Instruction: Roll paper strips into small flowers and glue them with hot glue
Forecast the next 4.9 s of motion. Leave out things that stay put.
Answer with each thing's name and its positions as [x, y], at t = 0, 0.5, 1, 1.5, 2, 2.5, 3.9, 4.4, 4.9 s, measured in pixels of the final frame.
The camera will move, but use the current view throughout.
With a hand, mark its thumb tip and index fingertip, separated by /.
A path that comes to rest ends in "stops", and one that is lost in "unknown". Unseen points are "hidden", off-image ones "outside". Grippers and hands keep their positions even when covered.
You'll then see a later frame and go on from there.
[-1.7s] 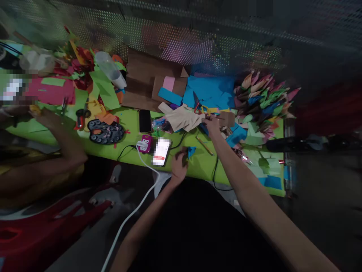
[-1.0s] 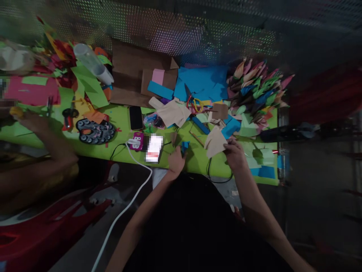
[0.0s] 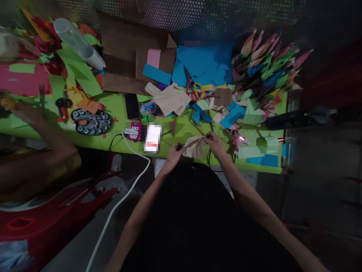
beige paper sheet: [195, 147] [189, 145] stops
left hand: [185, 148]/[184, 148] [181, 152]/[178, 146] [184, 160]/[185, 154] [181, 152]/[181, 153] [180, 154]/[183, 153] [182, 155]/[184, 153] [180, 150]/[180, 150] stops
right hand: [204, 139]/[206, 138] [193, 158]/[190, 152] [194, 155]/[190, 153] [195, 152]/[196, 154] [196, 154]/[193, 153] [196, 154]/[194, 153] [220, 182]/[213, 175] [214, 179]/[205, 171] [199, 170]/[199, 174]

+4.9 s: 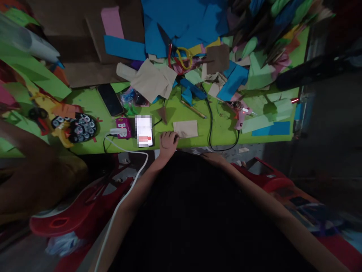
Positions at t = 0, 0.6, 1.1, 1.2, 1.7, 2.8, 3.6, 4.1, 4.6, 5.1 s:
left hand: [177, 137]/[177, 138] [177, 139]/[179, 137] [180, 141]/[182, 138] [180, 140]/[181, 138] [177, 136]/[179, 134] [177, 134]/[179, 131] [178, 130]/[179, 128] [180, 128]/[179, 127] [177, 126]/[180, 118] [179, 129]/[182, 127]
right hand: [200, 153]/[201, 157] [192, 134]/[192, 135] [193, 137]/[191, 136] [193, 136]/[192, 136] [193, 133]/[191, 133] [192, 132]/[191, 131] [192, 129]/[191, 128] [192, 124]/[191, 125] [191, 124]/[192, 126] [193, 124]/[190, 121]

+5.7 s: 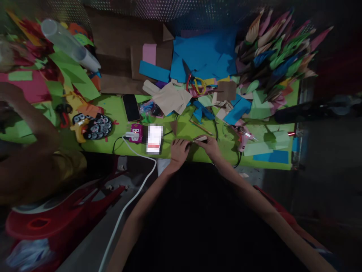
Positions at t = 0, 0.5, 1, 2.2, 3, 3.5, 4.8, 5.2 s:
beige paper sheet: [197, 140] [201, 138] [214, 134] [204, 145] [195, 149] hidden hidden hidden
small brown paper cone: [174, 126] [174, 126] [180, 133] [192, 142] [194, 143] [195, 147] [191, 148] [190, 147]
left hand: [188, 144]/[189, 144] [178, 131]/[171, 128] [180, 136]/[180, 131] [198, 147]/[192, 146] [200, 149]/[192, 148] [199, 149]/[192, 149] unknown
right hand: [194, 141]/[195, 140] [200, 138]/[200, 137] [213, 134]/[214, 132] [197, 143]/[193, 142] [199, 148]/[191, 147] [198, 146]/[199, 150] [190, 159]/[188, 155] [191, 159]/[187, 155]

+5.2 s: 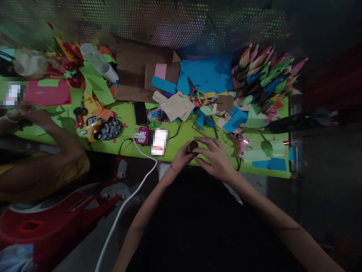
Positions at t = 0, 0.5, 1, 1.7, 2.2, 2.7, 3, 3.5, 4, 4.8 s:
small brown paper cone: [193, 147] [194, 148] [193, 146] [192, 146] [194, 147] [194, 145] [195, 144] [193, 147] [187, 148] [176, 136]
left hand: [200, 152]/[195, 149] [199, 155]/[196, 148] [201, 151]/[195, 149] [202, 150]/[192, 150] [200, 151]/[195, 148] [200, 150]/[195, 147] [201, 150]/[197, 145] [197, 152]/[195, 146] [195, 152]/[189, 150] [176, 143]/[176, 136]
right hand: [195, 157]/[190, 153] [194, 157]/[191, 152] [196, 159]/[188, 151] [196, 159]/[190, 153] [197, 157]/[193, 150] [198, 156]/[193, 151] [199, 156]/[192, 149] [195, 155]/[191, 149] [200, 144]/[197, 140] [176, 118]/[173, 115]

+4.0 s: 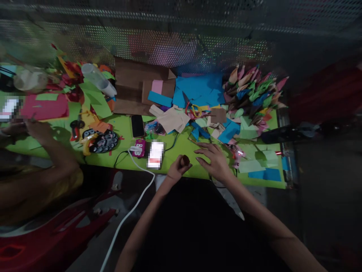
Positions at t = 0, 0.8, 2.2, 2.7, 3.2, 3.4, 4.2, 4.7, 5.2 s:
small brown paper cone: [184, 161] [174, 148] stops
beige paper sheet: [170, 119] [170, 120] [193, 160] [194, 160] stops
left hand: [192, 164]/[187, 162] [174, 154]/[173, 147] [184, 170]/[189, 169] [186, 168]/[188, 168] [184, 163]/[184, 160] [184, 164]/[185, 161] [185, 159]/[185, 158] [186, 163]/[188, 161] [186, 158]/[186, 156]
right hand: [197, 157]/[193, 153] [173, 130]/[170, 128] [202, 169]/[198, 168] [200, 171]/[198, 170] [201, 165]/[199, 164] [201, 167]/[198, 164] [200, 162]/[198, 162] [199, 164]/[198, 164] [198, 161]/[199, 162]

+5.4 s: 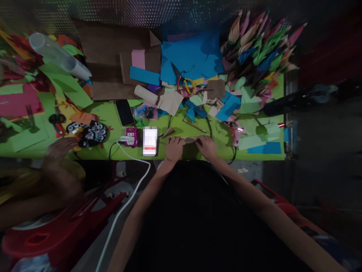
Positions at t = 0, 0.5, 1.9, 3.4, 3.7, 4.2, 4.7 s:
small brown paper cone: [169, 132] [169, 132] [169, 134] [184, 139] [184, 140] [184, 141] [185, 145]
left hand: [183, 143]/[184, 141] [184, 142]/[183, 142] [178, 141]/[175, 136] [189, 144]/[188, 133] [189, 144]/[189, 135] [191, 146]/[189, 137] [194, 151]/[190, 143]
right hand: [197, 142]/[196, 142] [195, 142]/[195, 142] [192, 140]/[193, 140] [192, 139]/[187, 139] [189, 143]/[185, 140] [190, 143]/[186, 144] [189, 143]/[191, 140]

